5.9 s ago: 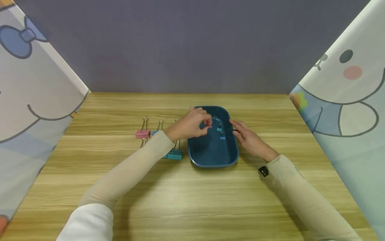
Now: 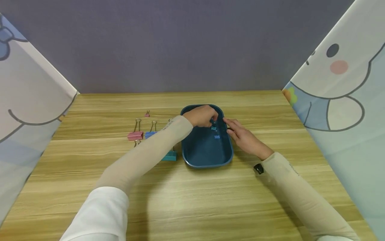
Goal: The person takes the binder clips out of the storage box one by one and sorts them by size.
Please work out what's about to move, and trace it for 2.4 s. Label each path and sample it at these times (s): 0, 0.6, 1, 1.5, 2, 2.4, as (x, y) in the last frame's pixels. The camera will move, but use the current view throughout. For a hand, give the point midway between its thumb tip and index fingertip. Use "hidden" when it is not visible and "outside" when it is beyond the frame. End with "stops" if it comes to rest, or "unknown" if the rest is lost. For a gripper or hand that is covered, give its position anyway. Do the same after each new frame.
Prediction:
left hand: (214, 124) (212, 130) (210, 134) stops

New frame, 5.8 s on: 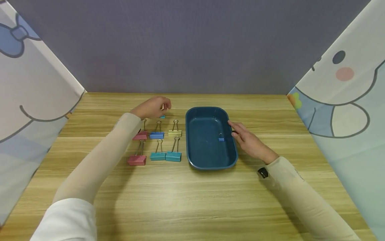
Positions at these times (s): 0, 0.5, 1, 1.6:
left hand: (166, 110) (178, 110) (196, 116) (217, 131)

